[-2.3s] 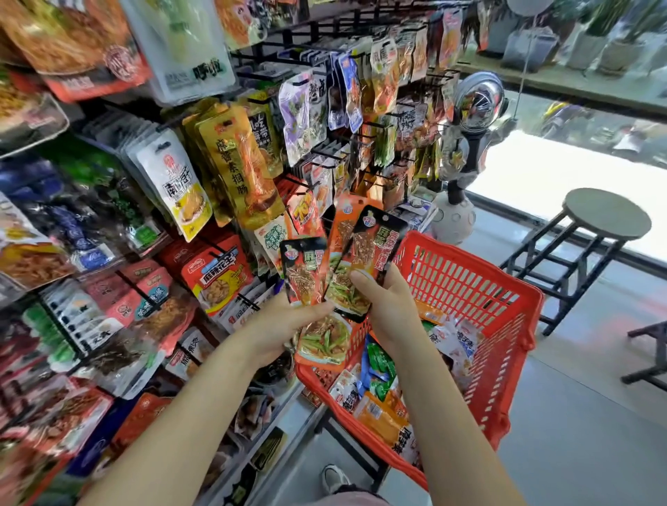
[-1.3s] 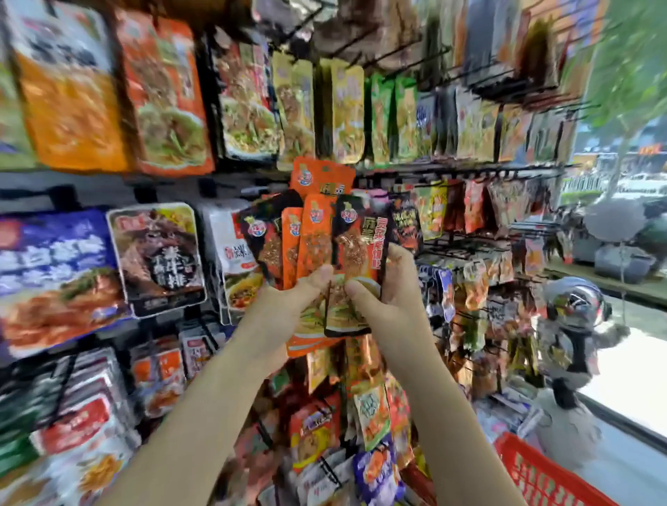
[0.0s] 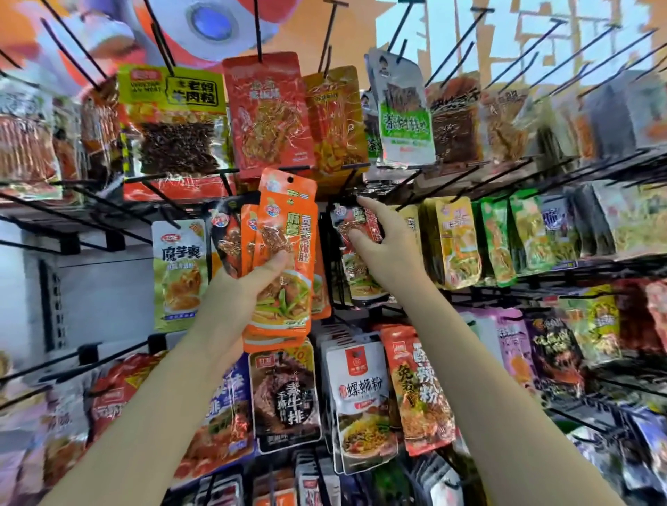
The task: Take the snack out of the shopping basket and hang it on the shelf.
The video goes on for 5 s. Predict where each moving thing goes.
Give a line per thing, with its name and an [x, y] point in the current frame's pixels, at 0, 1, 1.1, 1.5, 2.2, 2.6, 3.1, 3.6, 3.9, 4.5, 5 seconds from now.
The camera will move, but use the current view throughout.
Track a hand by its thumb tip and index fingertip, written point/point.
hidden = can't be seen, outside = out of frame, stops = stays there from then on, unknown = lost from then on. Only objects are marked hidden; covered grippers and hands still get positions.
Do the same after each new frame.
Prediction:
black snack packet: [360, 251] hidden hidden hidden [309, 276] stops
orange snack packet: [286, 261] [272, 253] [270, 255] [251, 271] [254, 292] [254, 292] hidden hidden hidden hidden hidden
orange snack packet: [251, 256] [196, 282] [192, 283] [194, 288] [213, 297] [234, 299] [285, 267] [264, 299] [264, 299] hidden hidden
orange snack packet: [289, 186] [230, 197] [229, 196] [231, 201] [252, 210] [269, 204] [224, 215] [258, 203] [296, 237] [312, 255] [316, 258]
black snack packet: [227, 238] [164, 241] [162, 240] [167, 243] [189, 253] [211, 246] [200, 278] [242, 289] [215, 285] [220, 286] [274, 273]
yellow-green and white konjac snack packet: hidden hidden hidden hidden hidden hidden [142, 231] [186, 242] [174, 219] [180, 222] [222, 245]
left hand: [290, 253]/[288, 243] [220, 244]/[231, 243] [219, 245]/[228, 241] [219, 250]/[230, 249] [242, 252]/[251, 253] [246, 255]/[253, 252] [211, 258]/[213, 255] [253, 279]/[257, 262] [224, 261]/[226, 260] [219, 273]/[240, 283] [270, 256]/[264, 253]
right hand: [351, 229]/[358, 198] [307, 194]/[317, 217] [304, 197]/[313, 218] [304, 213]/[318, 195] [310, 248]/[315, 230] [260, 245]/[269, 246] [300, 210]/[303, 230] [260, 211]/[267, 235] [308, 210]/[300, 212] [301, 209]/[302, 223] [285, 231]/[282, 233]

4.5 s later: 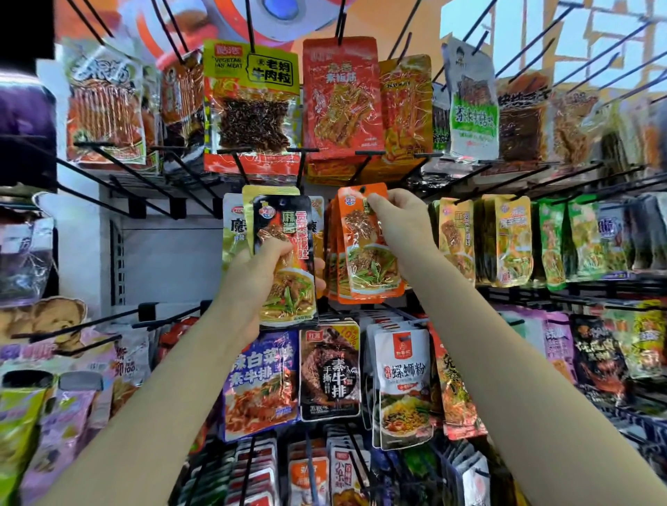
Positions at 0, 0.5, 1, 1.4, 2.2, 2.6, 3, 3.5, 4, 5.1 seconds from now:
black snack packet: [285, 260] [338, 253] [422, 234] [417, 241] [401, 240] stops
yellow-green and white konjac snack packet: [261, 195] [302, 221] [364, 240] [362, 245] [266, 249] [233, 248] [229, 238] [230, 246] [234, 240] [228, 244]
left hand: [293, 247]/[307, 259] [344, 235]/[336, 232] [364, 233]/[370, 238] [363, 237]/[364, 237] [245, 223]/[233, 213] [238, 232]/[233, 241] [231, 227]/[229, 233] [232, 233]/[229, 237] [235, 229]/[232, 234] [254, 273]/[260, 237]
right hand: [369, 193]/[368, 208] [357, 213]/[353, 215] [429, 181]/[436, 205] [424, 193]/[435, 196] [259, 195]/[265, 207] [261, 199]/[276, 189] [246, 206]/[242, 175] [246, 210]/[240, 178] [247, 207]/[248, 172] [326, 267]/[324, 247]

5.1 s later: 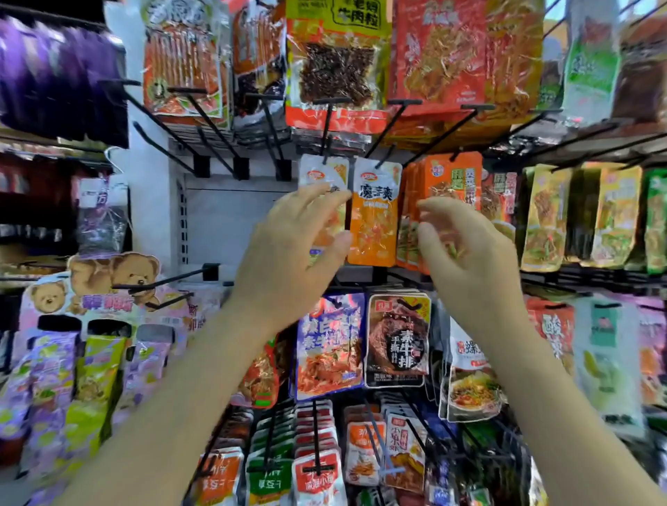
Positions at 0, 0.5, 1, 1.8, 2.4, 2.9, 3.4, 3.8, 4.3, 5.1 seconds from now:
orange snack packet: hidden hidden outside outside outside outside outside outside outside [573, 436]
orange and white konjac snack packet: hidden hidden outside outside outside outside outside outside outside [572, 332]
black snack packet: hidden hidden outside outside outside outside outside outside outside [555, 318]
green and white konjac snack packet: hidden hidden outside outside outside outside outside outside outside [488, 352]
green and white konjac snack packet: hidden hidden hidden hidden hidden hidden outside outside outside [460, 340]

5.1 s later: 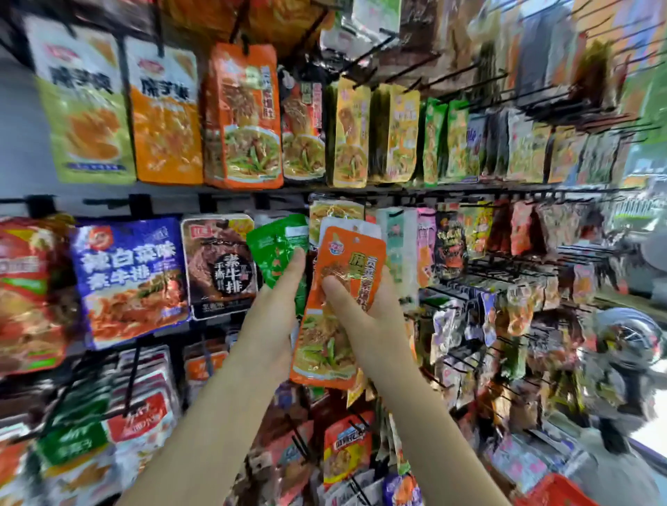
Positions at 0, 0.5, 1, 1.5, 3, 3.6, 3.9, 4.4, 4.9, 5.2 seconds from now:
orange snack packet: [338, 307] [292, 194] [276, 130] [256, 127] [256, 102] stops
orange and white konjac snack packet: [349, 226] [231, 188] [183, 141] [167, 131] [139, 104] [180, 99] [186, 97] [150, 62] stops
black snack packet: [333, 214] [227, 86] [151, 35] [133, 24] [62, 77] [54, 94] [65, 94] [113, 85] [218, 174] [294, 159]
green and white konjac snack packet: [287, 256] [168, 137] [88, 74] [71, 63] outside outside outside outside [118, 61] [209, 98]
green and white konjac snack packet: [261, 248] [139, 132] [51, 72] [34, 63] outside outside outside outside [58, 49] [160, 35]
left hand: [305, 238]/[327, 258] [247, 169]/[255, 163] [187, 104]/[174, 98] [174, 93]/[151, 93] [108, 101]/[112, 93] [76, 99]/[104, 112] [88, 97]/[119, 118] [134, 120]/[137, 99] [206, 102]/[175, 84] [257, 61]/[223, 76]
right hand: [323, 274]/[335, 255] [267, 158]/[284, 145] [266, 88]/[271, 57] [241, 105]/[253, 74] [124, 71]/[151, 12] [170, 67]/[154, 5] [181, 59]/[167, 6] [113, 46]/[158, 83] [203, 113]/[225, 66] [282, 130]/[299, 84]

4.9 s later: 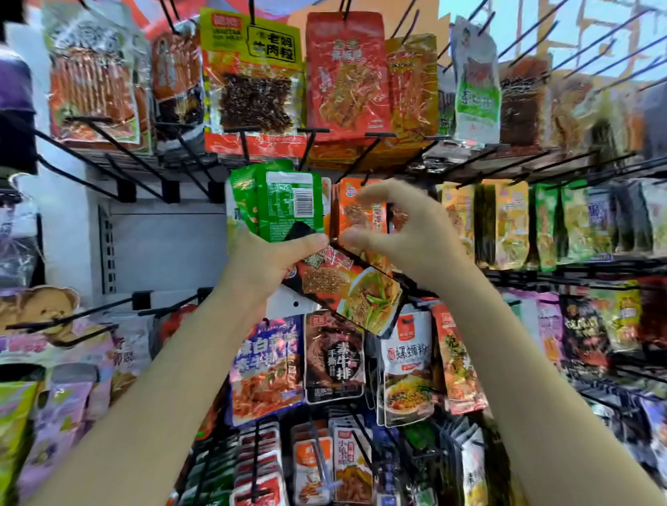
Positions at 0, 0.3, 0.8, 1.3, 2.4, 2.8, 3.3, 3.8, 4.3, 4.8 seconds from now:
black snack packet: [342, 280] [407, 262] [430, 226] [418, 226] [409, 227] stops
green and white konjac snack packet: [292, 219] [341, 237] [361, 248] [365, 251] [303, 252] [293, 251] [240, 244] [274, 236] [190, 226] [184, 237]
green and white konjac snack packet: [248, 207] [306, 186] [315, 201] [319, 207] [258, 240] [273, 266] [216, 266] [190, 229] [168, 229] [152, 242]
left hand: [341, 230]/[315, 214] [383, 198]/[348, 200] [402, 209]/[361, 215] [391, 225]/[372, 227] [277, 250]/[264, 226] [265, 262]/[280, 231] [241, 227]/[254, 231] [181, 241]/[194, 224] [150, 226]/[157, 217] [158, 237]/[154, 227]
right hand: [339, 240]/[354, 199] [397, 241]/[412, 201] [428, 192]/[433, 165] [418, 196]/[419, 180] [294, 233]/[303, 220] [286, 228]/[292, 221] [236, 237]/[247, 235] [267, 222]/[282, 194] [168, 184]/[190, 189] [167, 204]/[176, 168]

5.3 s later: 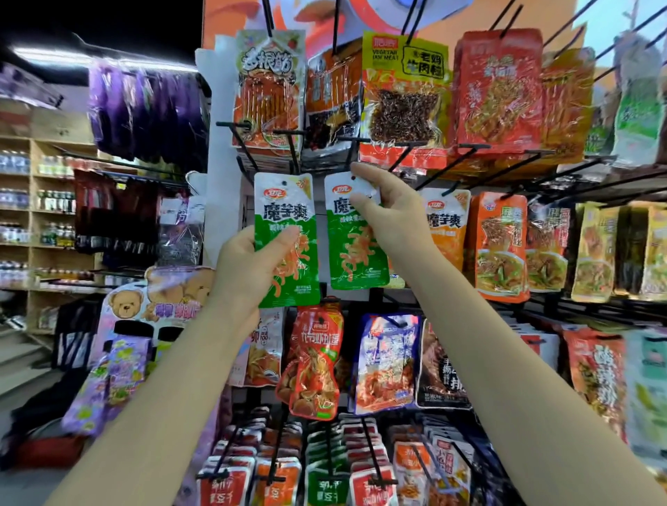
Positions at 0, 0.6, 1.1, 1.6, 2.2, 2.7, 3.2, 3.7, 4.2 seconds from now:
green and white konjac snack packet: [356, 231] [348, 218] [349, 231] hidden hidden hidden hidden hidden hidden
green and white konjac snack packet: [287, 240] [284, 241] [306, 239] [352, 221] [348, 226] [345, 231] [345, 231] hidden hidden
left hand: [304, 227]/[300, 227] [297, 228]/[295, 228] [305, 235]/[310, 231] [342, 236]/[342, 240] [340, 238]/[337, 242] [351, 245]/[348, 198] [457, 356]/[456, 325] outside outside
right hand: [355, 194]/[354, 164] [348, 184]/[348, 160] [355, 182]/[355, 182] [351, 186]/[357, 168] [342, 189]/[348, 163] [356, 240]/[363, 199] [539, 372]/[526, 361] outside outside

